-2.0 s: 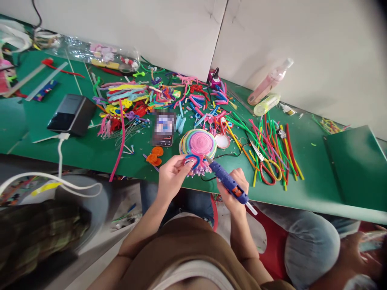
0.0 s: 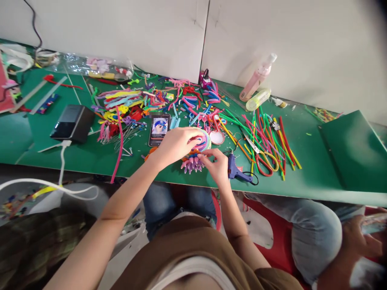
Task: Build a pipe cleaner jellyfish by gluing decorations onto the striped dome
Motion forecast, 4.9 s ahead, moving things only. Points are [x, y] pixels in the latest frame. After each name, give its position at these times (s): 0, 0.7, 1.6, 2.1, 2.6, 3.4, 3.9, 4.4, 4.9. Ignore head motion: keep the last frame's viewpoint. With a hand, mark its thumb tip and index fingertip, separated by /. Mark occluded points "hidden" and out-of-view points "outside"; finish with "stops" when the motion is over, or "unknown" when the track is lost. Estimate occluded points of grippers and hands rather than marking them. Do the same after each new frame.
pink and blue pipe cleaner eye decoration: [197, 143] [197, 144] [200, 146] [199, 146] [198, 143] [196, 149] stops
left hand: [197, 140]/[206, 138] [200, 142]/[204, 141] [201, 146]/[204, 146] [201, 145]/[204, 146] [197, 138]/[201, 135] [195, 154]/[196, 145] [196, 156]/[197, 147] [195, 155]/[198, 144] [195, 155]/[200, 143]
right hand: [199, 155]/[201, 155] [198, 150]/[198, 153] [198, 152]/[203, 146] [197, 150]/[202, 145] [197, 152]/[201, 143] [199, 150]/[197, 148] [200, 154]/[198, 152] stops

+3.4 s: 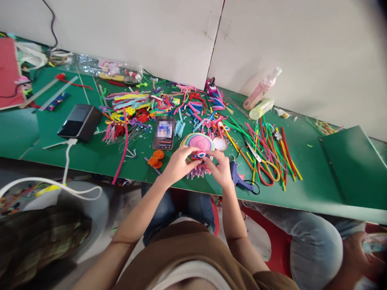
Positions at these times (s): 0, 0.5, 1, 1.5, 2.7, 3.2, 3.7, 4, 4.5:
left hand: [199, 160]/[201, 151] [200, 162]/[201, 153] [199, 161]/[202, 150] [199, 161]/[204, 149] [200, 158]/[204, 147] [194, 154]/[195, 144] [199, 160]/[201, 147] [200, 160]/[201, 147] [199, 161]/[199, 153]

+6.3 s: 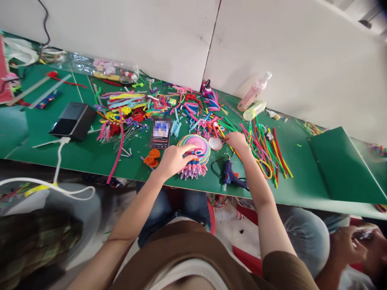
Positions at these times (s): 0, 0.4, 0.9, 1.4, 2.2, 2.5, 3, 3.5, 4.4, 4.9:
pink and blue pipe cleaner eye decoration: [197, 151] [200, 152] [201, 154] [195, 156] [193, 158] [193, 160] [193, 159] [192, 151] [197, 150] [191, 149]
left hand: [196, 155]/[199, 148] [191, 153]/[195, 147] [200, 157]/[201, 150] [197, 160]/[198, 156] [193, 160]/[196, 154] [192, 159]/[195, 158] [193, 158]/[196, 158] [193, 155]/[192, 153] [199, 156]/[195, 152] [179, 151]/[186, 148]
right hand: [228, 140]/[225, 140] [239, 159]/[233, 156] [243, 186]/[236, 172] [239, 184]/[237, 171] [210, 167]/[210, 162] [193, 162]/[191, 158] [193, 159]/[190, 158] [203, 160]/[202, 153] [209, 168]/[209, 162] [190, 171]/[207, 153]

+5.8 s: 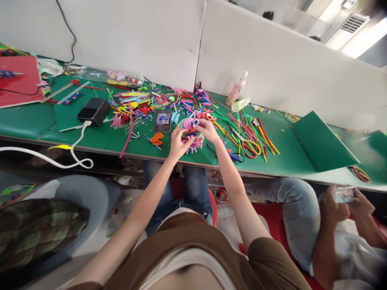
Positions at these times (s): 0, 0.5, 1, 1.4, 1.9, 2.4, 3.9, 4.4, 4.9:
blue hot glue gun: [231, 155] [231, 155] [231, 155] [231, 155] [225, 152] [231, 152] [217, 137] [217, 137] [223, 140]
right hand: [192, 125]/[194, 127] [190, 128]/[193, 127] [190, 128]/[192, 124] [190, 127]/[193, 121] [229, 153]/[223, 142] [232, 155]/[230, 150] [209, 139]/[214, 142] [210, 141]/[213, 143] [217, 143]/[220, 146]

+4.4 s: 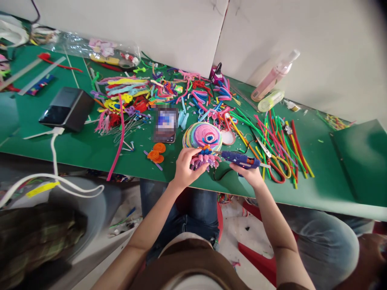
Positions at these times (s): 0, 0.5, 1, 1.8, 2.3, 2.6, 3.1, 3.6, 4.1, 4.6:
blue hot glue gun: [240, 160] [247, 163] [251, 170] [240, 159] [242, 156] [241, 167] [244, 170] stops
left hand: [207, 163]/[201, 151] [207, 163]/[201, 150] [206, 164]/[200, 151] [206, 164]/[201, 152] [206, 163]/[200, 156] [204, 165]/[200, 154] [194, 157]/[201, 153] [194, 156]/[201, 153] [196, 156]/[202, 153] [197, 156]/[201, 154]
right hand: [229, 165]/[232, 165] [238, 167]/[242, 168] [256, 177]/[253, 168] [231, 164]/[238, 168] [234, 161]/[240, 164] [244, 170]/[239, 164] [243, 136]/[239, 136] [240, 135]/[238, 137] [240, 136]/[237, 137] [220, 152]/[218, 154]

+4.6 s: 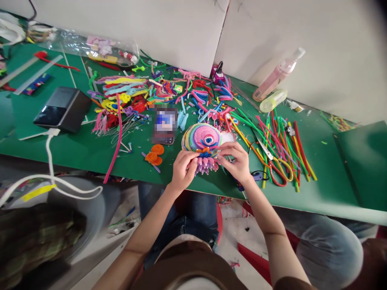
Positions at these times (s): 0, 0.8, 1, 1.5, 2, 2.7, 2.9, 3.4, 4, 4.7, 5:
blue hot glue gun: [245, 180] [245, 180] [245, 180] [245, 180] [245, 180] [260, 168] [253, 160] [201, 150] [199, 151] [249, 155] [250, 174]
left hand: [196, 159]/[200, 156] [196, 159]/[200, 156] [196, 159]/[200, 156] [196, 159]/[200, 156] [196, 159]/[200, 157] [196, 162]/[197, 158] [200, 165]/[202, 161] stops
right hand: [219, 155]/[217, 156] [215, 155]/[211, 155] [214, 154]/[211, 154] [220, 156]/[210, 152] [224, 160]/[212, 154] [256, 171]/[253, 167] [248, 163]/[250, 162] [220, 153]/[226, 150] [219, 152]/[223, 148] [254, 158]/[252, 154] [264, 182]/[253, 168]

